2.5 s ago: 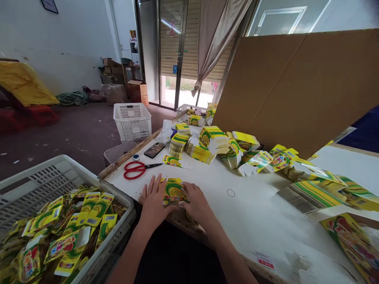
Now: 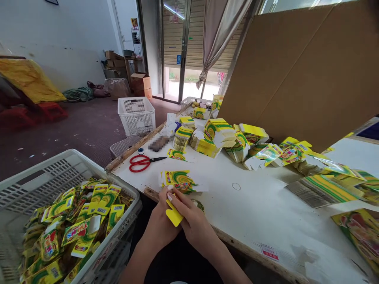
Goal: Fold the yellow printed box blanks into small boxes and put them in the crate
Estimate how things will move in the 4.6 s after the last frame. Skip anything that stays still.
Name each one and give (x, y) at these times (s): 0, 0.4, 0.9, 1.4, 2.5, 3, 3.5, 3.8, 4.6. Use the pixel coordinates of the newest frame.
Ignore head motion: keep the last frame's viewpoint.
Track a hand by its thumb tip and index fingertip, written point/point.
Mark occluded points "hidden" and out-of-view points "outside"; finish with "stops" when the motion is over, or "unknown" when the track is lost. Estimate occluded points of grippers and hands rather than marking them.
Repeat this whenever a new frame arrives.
yellow printed box blank: (174, 211) (174, 203) (116, 191) hidden hidden hidden hidden hidden hidden
yellow printed box blank: (177, 179) (177, 179) (177, 179) (178, 178) (153, 208) (168, 184) (179, 209) (179, 214) (170, 212)
left hand: (179, 210)/(178, 191) (175, 212)/(171, 194) (129, 194)/(133, 187) (150, 193)/(153, 193) (153, 200)/(152, 198) (139, 201)/(128, 187) (177, 219)/(172, 193) (172, 224)/(176, 203) (173, 224)/(166, 195)
right hand: (178, 214)/(166, 193) (186, 210)/(171, 199) (185, 190)/(191, 167) (192, 185)/(187, 173) (166, 227)/(157, 212) (187, 192)/(173, 190) (181, 199)/(171, 186) (175, 205)/(164, 191) (180, 219)/(165, 216)

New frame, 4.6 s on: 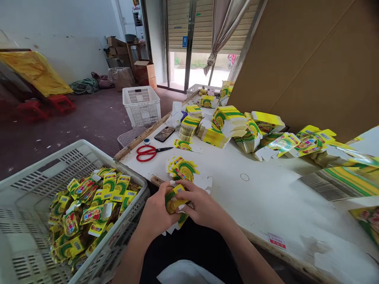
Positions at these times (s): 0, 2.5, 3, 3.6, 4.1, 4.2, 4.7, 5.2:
yellow printed box blank: (179, 222) (160, 196) (166, 195) (180, 201) (183, 203) (182, 202) (175, 198) (173, 192)
left hand: (179, 210)/(172, 183) (163, 197)/(167, 185) (156, 191)/(160, 187) (186, 208)/(178, 185) (188, 212)/(181, 190) (188, 211)/(181, 190) (176, 207)/(171, 188) (174, 199)/(162, 182)
right hand: (186, 206)/(172, 203) (174, 207)/(181, 191) (177, 207)/(172, 197) (189, 197)/(198, 173) unknown

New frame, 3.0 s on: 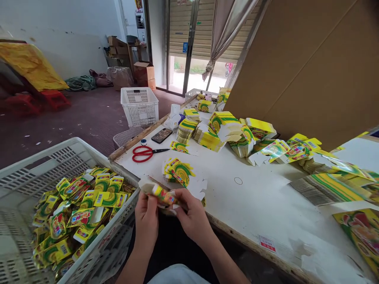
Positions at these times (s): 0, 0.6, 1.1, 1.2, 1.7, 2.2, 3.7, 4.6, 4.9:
yellow printed box blank: (161, 196) (176, 202) (178, 205) (177, 204) (171, 200) (169, 192) hidden hidden hidden
yellow printed box blank: hidden hidden hidden hidden hidden hidden (167, 195) (174, 187) (172, 202)
left hand: (151, 192)/(156, 189) (181, 209)/(173, 187) (182, 214)/(176, 192) (182, 212)/(176, 192) (170, 209)/(166, 190) (168, 200)/(157, 183) (163, 187)/(173, 184) (151, 190)/(145, 180) (179, 210)/(174, 183)
right hand: (171, 209)/(166, 199) (183, 199)/(194, 175) unknown

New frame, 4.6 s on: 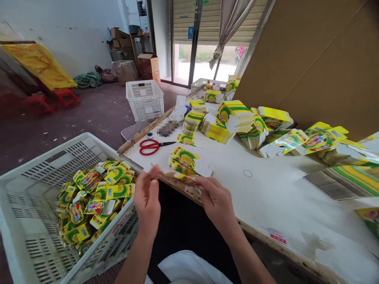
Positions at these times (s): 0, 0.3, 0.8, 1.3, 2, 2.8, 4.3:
yellow printed box blank: (181, 178) (179, 192) (189, 196) (181, 195) (110, 170) hidden hidden
yellow printed box blank: (187, 159) (187, 159) (187, 159) (187, 159) (185, 157) (185, 155) (186, 198)
left hand: (158, 181)/(152, 171) (186, 200)/(180, 174) (188, 206)/(191, 188) (182, 203)/(178, 184) (117, 177)/(132, 175) (170, 181)/(170, 179) (191, 205)/(186, 180)
right hand: (200, 186)/(186, 180) (189, 193)/(184, 184) (187, 195)/(180, 175) (188, 200)/(180, 178) (193, 172)/(193, 157) (197, 170)/(195, 156) (188, 185)/(184, 170)

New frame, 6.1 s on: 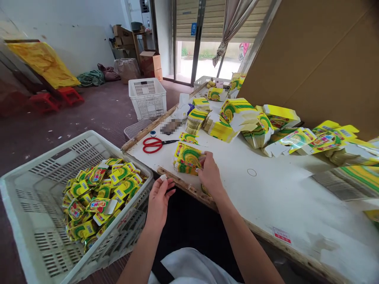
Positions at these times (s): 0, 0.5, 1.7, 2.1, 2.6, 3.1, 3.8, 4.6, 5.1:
yellow printed box blank: (189, 155) (162, 184) (191, 194) (184, 188) (179, 181) hidden hidden hidden hidden
yellow printed box blank: hidden (191, 156) (191, 156) (191, 156) (191, 156) (190, 157) (167, 183) (187, 187) (184, 194)
left hand: (167, 179)/(166, 178) (152, 176)/(165, 178) (191, 201)/(190, 184) (181, 198)/(178, 179) (179, 190)/(170, 175) (157, 177)/(157, 177) (157, 177)/(167, 175) (191, 199)/(183, 176) (188, 198)/(183, 175)
right hand: (199, 170)/(200, 155) (174, 205)/(173, 186) (188, 187)/(183, 171) (194, 192)/(181, 181) (189, 188)/(189, 169) (200, 168)/(198, 156) (173, 201)/(173, 184) (196, 183)/(205, 161) (187, 195)/(178, 177)

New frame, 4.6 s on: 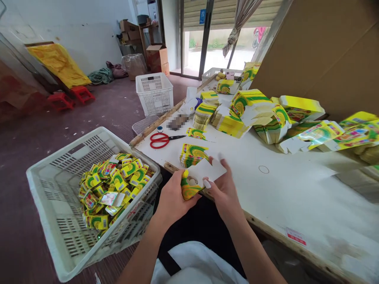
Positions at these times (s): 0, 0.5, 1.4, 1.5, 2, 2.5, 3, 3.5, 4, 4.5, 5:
yellow printed box blank: (193, 182) (190, 189) (129, 168) hidden hidden hidden hidden hidden hidden hidden hidden
yellow printed box blank: (195, 152) (195, 152) (195, 152) (195, 154) (180, 168) (183, 178) (187, 180) (195, 191) (188, 184) (185, 187) hidden
left hand: (197, 195)/(189, 171) (194, 194)/(189, 170) (142, 170)/(151, 167) (143, 171)/(153, 168) (170, 175)/(175, 166) (175, 174)/(176, 172) (195, 194)/(186, 172) (196, 199)/(195, 180) (187, 194)/(186, 178) (186, 197)/(184, 178) (146, 171)/(148, 171)
right hand: (203, 179)/(213, 156) (194, 190)/(184, 173) (202, 165)/(204, 149) (207, 162)/(205, 150) (193, 181)/(194, 162) (189, 187)/(188, 182) (198, 184)/(193, 172) (190, 192)/(187, 169) (198, 189)/(184, 176) (190, 196)/(181, 174) (208, 163)/(205, 151)

